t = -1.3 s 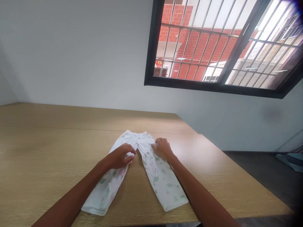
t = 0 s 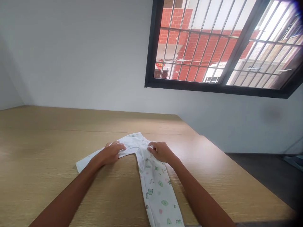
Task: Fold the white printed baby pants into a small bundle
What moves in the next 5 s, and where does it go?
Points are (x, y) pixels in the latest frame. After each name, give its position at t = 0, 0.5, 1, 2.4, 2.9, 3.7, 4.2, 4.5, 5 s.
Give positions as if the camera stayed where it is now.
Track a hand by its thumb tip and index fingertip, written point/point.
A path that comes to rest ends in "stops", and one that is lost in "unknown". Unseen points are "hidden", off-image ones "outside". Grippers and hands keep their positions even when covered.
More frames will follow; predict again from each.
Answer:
white printed baby pants: (141, 153) (146, 152) (135, 154) (135, 147) (134, 142) (136, 151) stops
left hand: (115, 153)/(125, 149) (157, 209)/(166, 186) (127, 155)/(127, 151) (109, 156)/(114, 154) (108, 135)/(109, 137) (113, 143)/(113, 143) (111, 142)/(108, 144) (111, 143)/(105, 144) (108, 141)/(106, 142)
right hand: (150, 147)/(149, 148) (150, 146)/(150, 148) (155, 153)/(160, 154) (153, 159)/(154, 153) (160, 147)/(162, 149) (158, 142)/(162, 146) (159, 142)/(160, 144) (165, 150)/(161, 145) (164, 146)/(160, 143)

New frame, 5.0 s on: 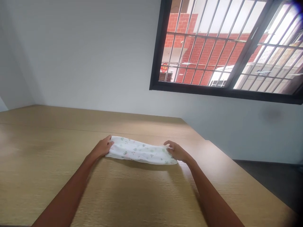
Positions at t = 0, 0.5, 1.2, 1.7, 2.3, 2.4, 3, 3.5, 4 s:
left hand: (112, 142)/(110, 143) (111, 146)/(109, 147) (135, 156)/(138, 148) (137, 156)/(132, 149) (138, 161)/(135, 149) (138, 161)/(134, 149) (140, 159)/(139, 149) (129, 153)/(127, 145) (127, 152)/(125, 144)
right hand: (168, 150)/(164, 146) (167, 146)/(164, 145) (166, 146)/(165, 148) (168, 147)/(166, 145) (155, 157)/(155, 146) (153, 156)/(152, 145) (138, 160)/(141, 148) (145, 160)/(149, 146) (150, 155)/(151, 147)

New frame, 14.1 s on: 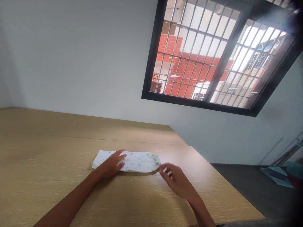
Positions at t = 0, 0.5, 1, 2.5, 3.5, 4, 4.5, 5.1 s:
white printed baby pants: (128, 161) (129, 162) (127, 161) (112, 162) (127, 166) (127, 166) (127, 166) (132, 166)
left hand: (122, 163)/(126, 156) (126, 167)/(129, 166) (130, 170)/(133, 171) (104, 157)/(109, 151) (127, 171)/(129, 157) (126, 165)/(120, 153) (126, 162)/(127, 155) (123, 159)/(124, 153)
right hand: (161, 173)/(160, 174) (151, 159)/(156, 159) (152, 158)/(156, 153) (122, 175)/(116, 171) (118, 161)/(122, 153) (138, 157)/(142, 150) (129, 160)/(132, 154) (140, 158)/(143, 154)

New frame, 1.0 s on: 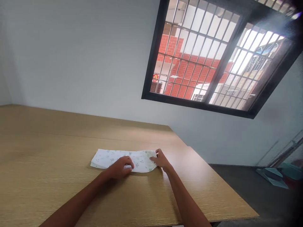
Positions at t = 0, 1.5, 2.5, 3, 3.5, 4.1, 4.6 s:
white printed baby pants: (127, 160) (113, 160) (128, 164) (128, 164) (128, 164) (132, 164) (128, 167)
left hand: (130, 169)/(133, 169) (104, 156)/(109, 149) (126, 170)/(129, 156) (126, 163)/(120, 152) (126, 160)/(126, 154) (123, 157)/(124, 152) (117, 153)/(115, 154)
right hand: (151, 157)/(155, 153) (121, 174)/(116, 169) (118, 159)/(122, 152) (138, 156)/(141, 149) (129, 159)/(132, 152) (140, 157)/(142, 153) (136, 165)/(137, 159)

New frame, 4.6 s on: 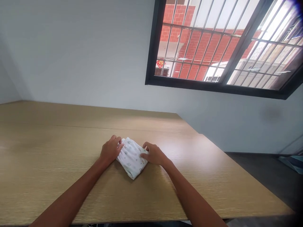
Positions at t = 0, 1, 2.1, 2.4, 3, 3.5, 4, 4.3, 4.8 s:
white printed baby pants: (132, 158) (130, 153) (136, 150) stops
left hand: (122, 143)/(120, 144) (126, 152)/(130, 153) (129, 144)/(126, 143) (127, 146)/(128, 146) (135, 153)/(139, 144) (132, 153)/(132, 140) (136, 154)/(137, 139) (135, 156)/(136, 142) (128, 147)/(125, 140)
right hand: (142, 155)/(143, 149) (140, 162)/(138, 162) (144, 146)/(144, 145) (143, 147)/(143, 144) (134, 148)/(134, 140) (131, 150)/(137, 140) (136, 147)/(139, 138) (135, 150)/(136, 141) (143, 145)/(144, 143)

